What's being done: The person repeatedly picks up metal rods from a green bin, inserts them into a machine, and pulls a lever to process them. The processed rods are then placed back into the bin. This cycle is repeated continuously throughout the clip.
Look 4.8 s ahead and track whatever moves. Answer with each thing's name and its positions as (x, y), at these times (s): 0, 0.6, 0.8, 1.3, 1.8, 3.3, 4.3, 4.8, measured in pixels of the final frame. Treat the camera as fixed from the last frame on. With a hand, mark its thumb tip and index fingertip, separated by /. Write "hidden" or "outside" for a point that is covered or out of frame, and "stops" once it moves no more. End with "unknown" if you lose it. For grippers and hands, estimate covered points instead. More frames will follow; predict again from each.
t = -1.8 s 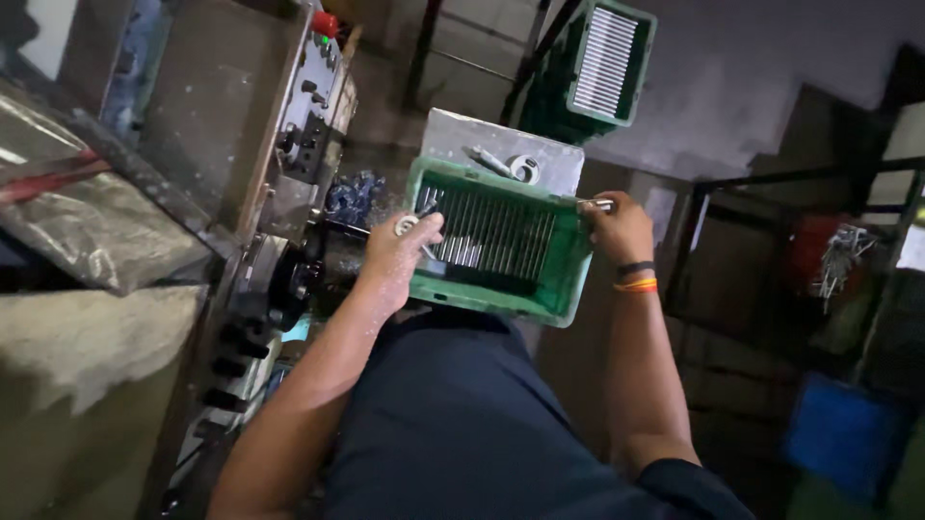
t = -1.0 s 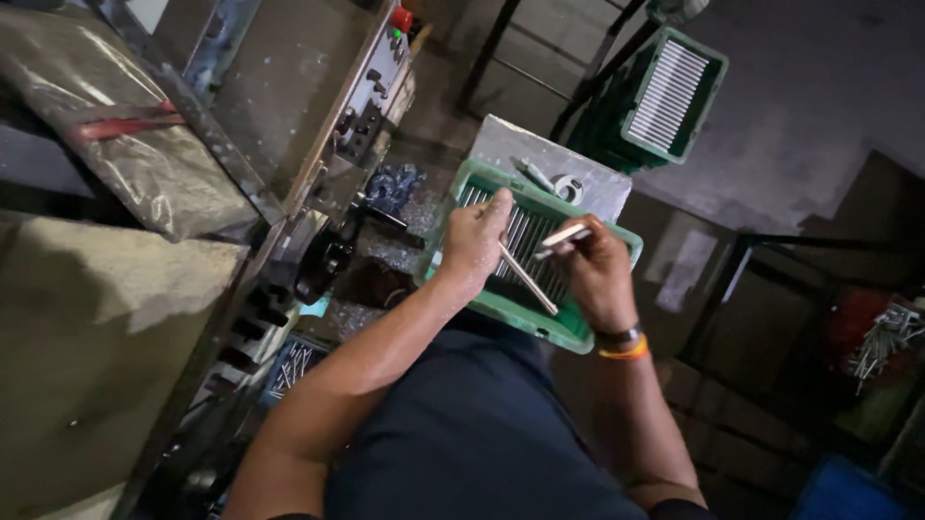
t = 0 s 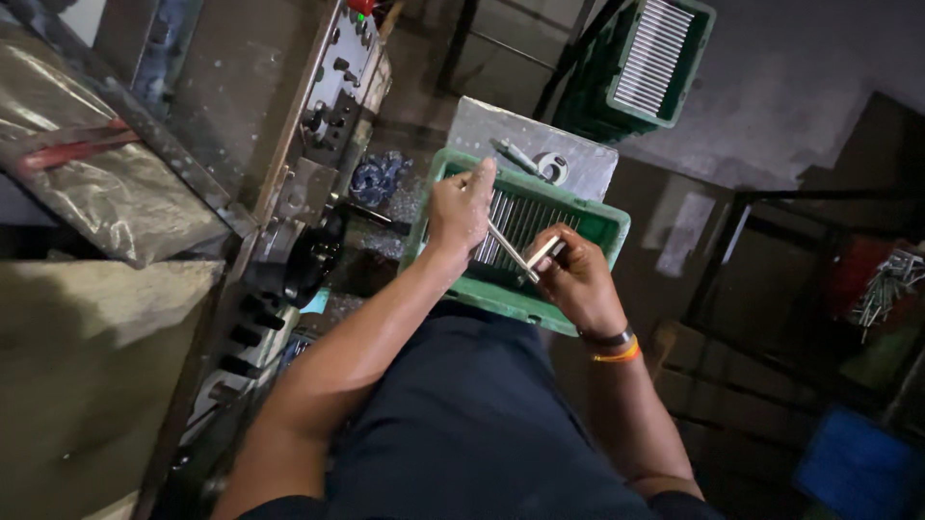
flat metal snap gauge: (545, 253) (622, 227) (615, 225) (619, 229) (619, 229) hidden hidden hidden
steel rod: (504, 243) (489, 263) (483, 270) (479, 252) (475, 236) hidden hidden hidden
small metal drive clamp: (462, 185) hidden hidden hidden (443, 212) (325, 518) outside (325, 515)
left hand: (491, 164)/(487, 210) (484, 188)/(479, 219) (499, 202)/(489, 225) (519, 224)/(488, 244) (434, 180)/(445, 204) outside outside outside/(317, 505)
right hand: (539, 259)/(539, 256) (623, 229)/(642, 222) (614, 225)/(628, 218) (522, 233)/(513, 252) (489, 248)/(487, 239) (296, 422)/(289, 427) outside (350, 448)/(345, 463)

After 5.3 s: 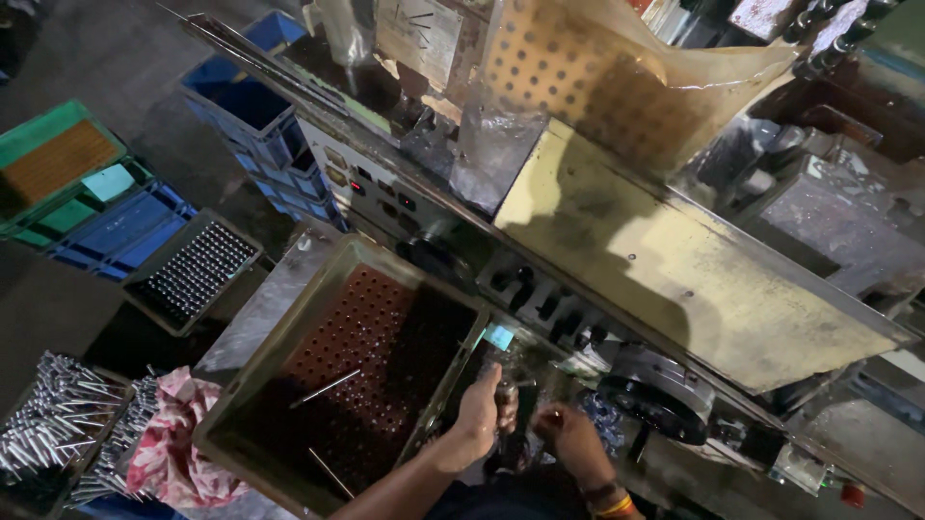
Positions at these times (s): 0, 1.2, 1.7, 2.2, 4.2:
steel rod: hidden hidden (742, 106) (742, 106) (684, 129)
small metal drive clamp: (506, 391) (539, 404) (594, 402) hidden (639, 113)
small metal drive clamp: hidden hidden hidden (705, 80) (645, 106)
left hand: (495, 364)/(507, 397) (536, 384)/(542, 404) (590, 383)/(592, 406) (694, 461)/(672, 467) (668, 115)/(662, 110)
right hand: (538, 419)/(535, 421) (586, 408)/(574, 409) (638, 411)/(622, 416) (699, 465)/(698, 471) outside

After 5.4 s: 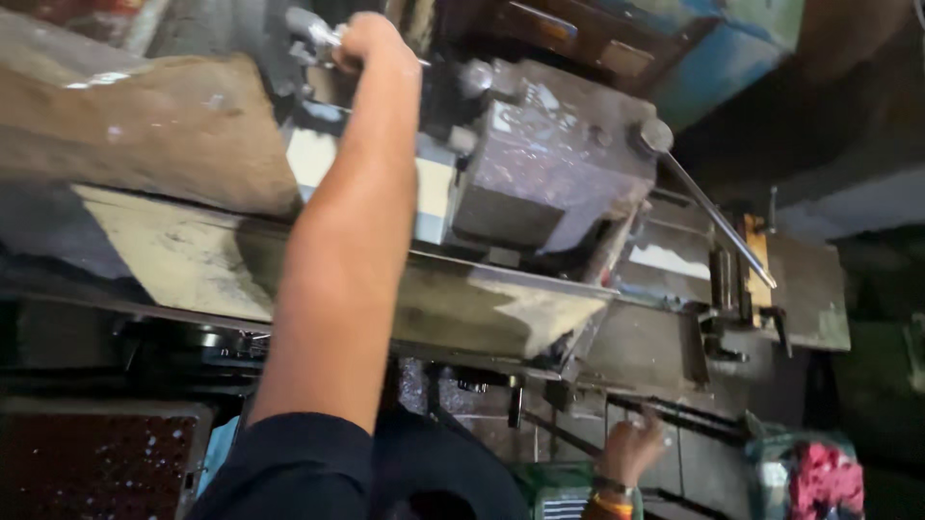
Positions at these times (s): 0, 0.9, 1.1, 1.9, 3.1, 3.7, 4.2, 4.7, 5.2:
small metal drive clamp: (327, 36) (343, 45) (343, 45) hidden hidden hidden hidden hidden hidden
small metal drive clamp: hidden (668, 402) (636, 458) hidden (581, 485) hidden hidden outside (592, 513)
left hand: (357, 2)/outside (667, 432)/(661, 413) (654, 477)/(641, 481) outside (618, 506)/outside outside (598, 516)/outside outside outside

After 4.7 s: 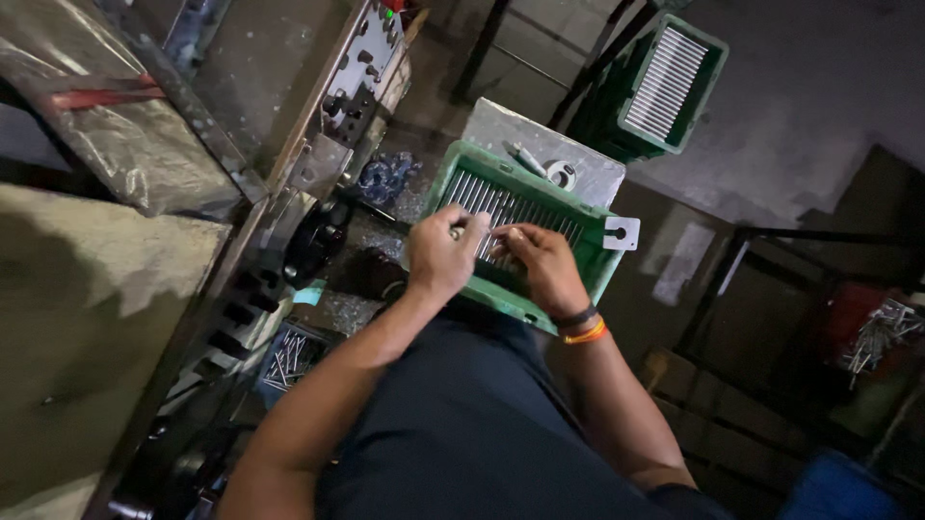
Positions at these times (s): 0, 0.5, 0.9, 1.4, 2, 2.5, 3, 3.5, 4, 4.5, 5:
steel rod: (465, 269) (464, 264) (464, 260) (520, 269) hidden hidden hidden hidden hidden hidden hidden
small metal drive clamp: (457, 231) (447, 211) (439, 194) (368, 226) (287, 387) (271, 483) outside outside outside outside outside
left hand: (485, 215)/(474, 232) (486, 215)/(459, 240) (454, 174)/(456, 201) (344, 201)/(363, 223) (257, 378)/(280, 390) (244, 491)/(265, 485) outside outside outside outside outside
right hand: (511, 233)/(500, 237) (490, 222)/(481, 247) (478, 224)/(492, 246) (536, 253)/(543, 254) (551, 213)/(560, 213) (303, 306)/(295, 292) (364, 399)/(358, 388) (401, 396)/(405, 381) (405, 389)/(408, 378) (413, 381)/(413, 374) (289, 499)/(286, 500)

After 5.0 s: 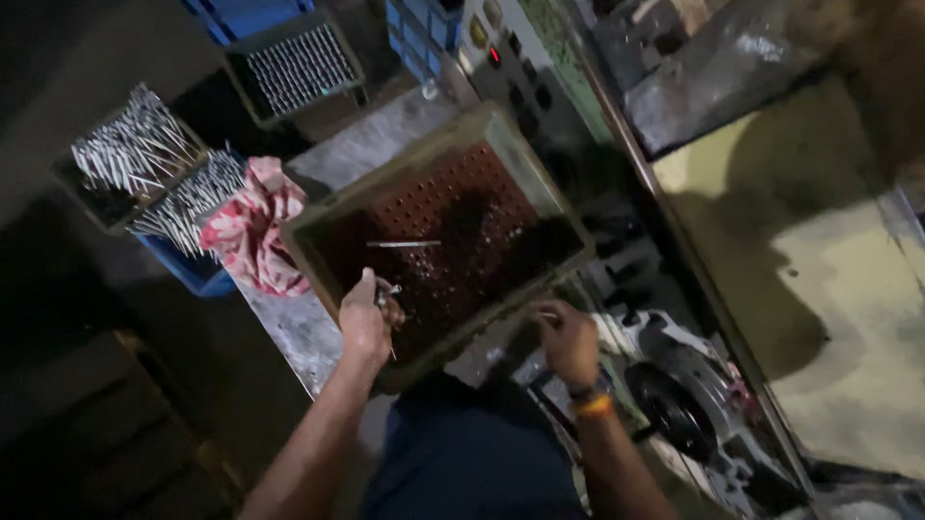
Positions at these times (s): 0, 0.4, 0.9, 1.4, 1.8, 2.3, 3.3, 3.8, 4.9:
steel rod: (403, 244) (398, 243) (468, 301) (570, 373) hidden hidden hidden (893, 178) (867, 138)
small metal drive clamp: (386, 295) (390, 283) (446, 280) (581, 347) (617, 374) (662, 406) hidden hidden (843, 104)
left hand: (366, 270)/(385, 287) (385, 293)/(393, 283) (443, 282)/(453, 275) (584, 323)/(576, 348) (624, 350)/(614, 370) (675, 388)/(657, 405) outside (922, 125)/(906, 131) (894, 105)/(891, 109)
right hand: (542, 319)/(537, 310) (414, 249)/(413, 238) (506, 340)/(501, 325) (567, 392)/(569, 380) (663, 396)/(635, 394) (707, 431)/(677, 431) outside outside outside

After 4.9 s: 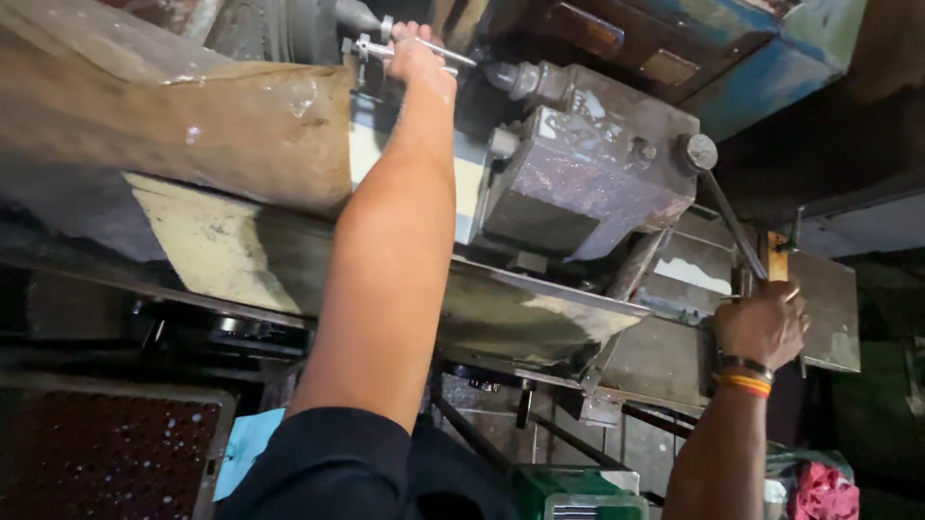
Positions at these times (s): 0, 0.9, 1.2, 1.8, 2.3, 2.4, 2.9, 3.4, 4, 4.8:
steel rod: (434, 48) (680, 196) (826, 284) outside outside outside outside outside outside hidden
steel rod: (409, 59) (404, 33) hidden hidden hidden hidden hidden hidden hidden hidden
small metal drive clamp: (387, 27) (687, 188) (908, 307) outside outside outside outside outside hidden hidden
small metal drive clamp: (363, 48) (362, 18) hidden hidden hidden hidden hidden hidden hidden hidden
long metal machine lever: (736, 231) (756, 241) (756, 241) hidden hidden hidden hidden hidden hidden hidden
right hand: (754, 305)/(800, 286) (595, 447)/(589, 426) (581, 441)/(587, 414) outside outside outside outside outside outside outside

